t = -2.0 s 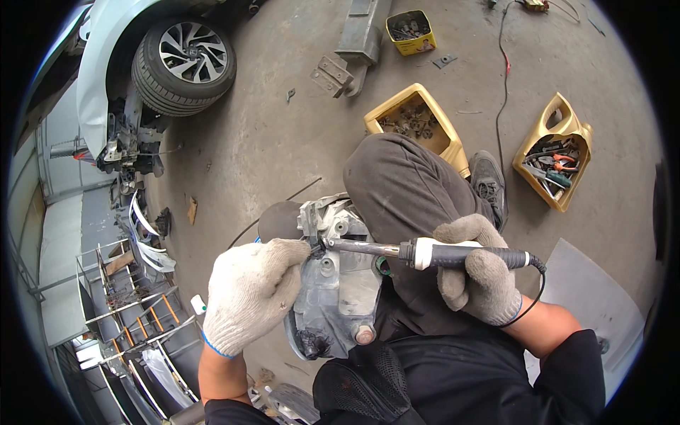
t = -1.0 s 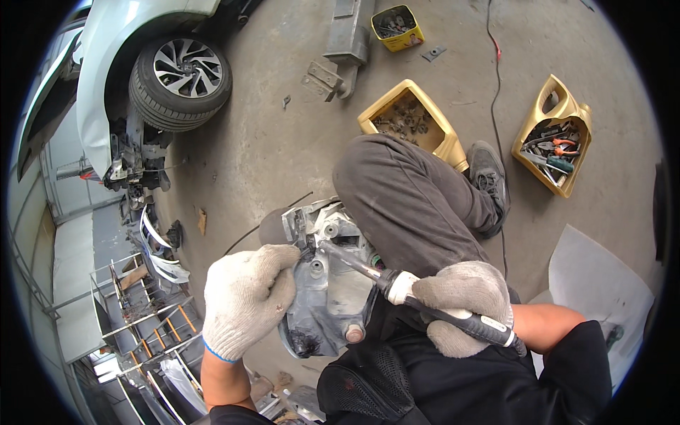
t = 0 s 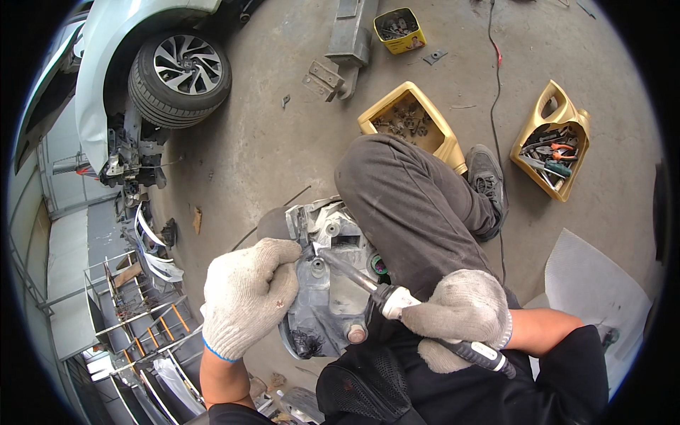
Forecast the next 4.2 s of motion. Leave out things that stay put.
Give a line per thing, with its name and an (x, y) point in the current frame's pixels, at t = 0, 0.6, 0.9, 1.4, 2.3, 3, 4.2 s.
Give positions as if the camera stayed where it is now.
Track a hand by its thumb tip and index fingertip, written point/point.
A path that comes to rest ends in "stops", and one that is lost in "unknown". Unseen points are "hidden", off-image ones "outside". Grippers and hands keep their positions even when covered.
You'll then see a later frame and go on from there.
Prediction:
left hand: (287, 264)/(292, 253) (279, 269)/(281, 256) stops
right hand: (419, 340)/(399, 313) (412, 344)/(391, 309) (413, 343)/(394, 310) (410, 344)/(390, 308) (413, 345)/(393, 312) (410, 345)/(392, 315) (417, 323)/(398, 301)

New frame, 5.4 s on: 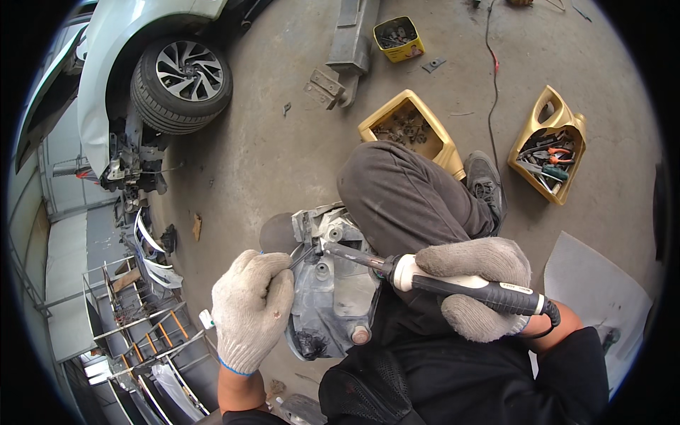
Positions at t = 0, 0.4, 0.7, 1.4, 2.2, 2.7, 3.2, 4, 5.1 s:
black and white soldering iron: (420, 278) (417, 278) (420, 252) (428, 231) (414, 249) (414, 252) (420, 248) (420, 245) (423, 220)
right hand: (430, 310)/(423, 264) (422, 304)/(422, 253) (440, 267)/(426, 226) (450, 238)/(428, 207) (437, 257)/(424, 220) (436, 265)/(421, 215) (439, 255)/(422, 225) (443, 257)/(420, 221) (445, 227)/(417, 192)

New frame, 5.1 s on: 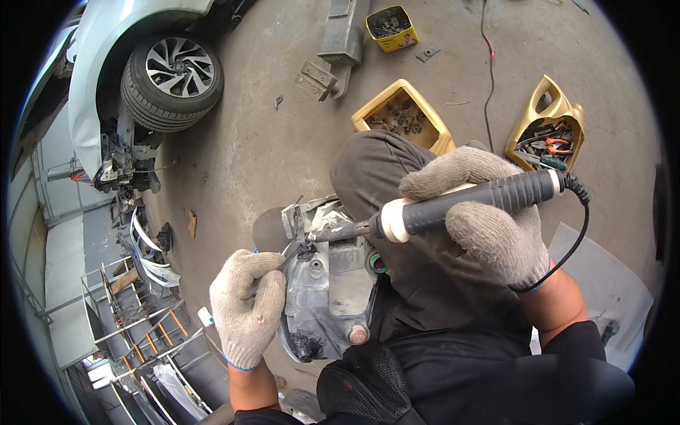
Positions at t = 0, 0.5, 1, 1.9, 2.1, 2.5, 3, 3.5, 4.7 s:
black and white soldering iron: (419, 216) (409, 219) (409, 220) (406, 228) (404, 242) (401, 255) (394, 262) (397, 269) (411, 256)
left hand: (274, 276)/(274, 262) (274, 277)/(274, 263) (273, 279)/(274, 264) (266, 283)/(271, 264) (265, 286)/(269, 266) (262, 292)/(266, 270) (269, 294)/(268, 274) (277, 296)/(271, 277) (269, 296)/(264, 275)
right hand: (443, 224)/(411, 186) (431, 223)/(401, 189) (431, 232)/(400, 198) (417, 234)/(398, 195) (415, 282)/(400, 211) (407, 306)/(403, 220) (411, 280)/(410, 225) (412, 285)/(415, 232) (429, 269)/(425, 219)

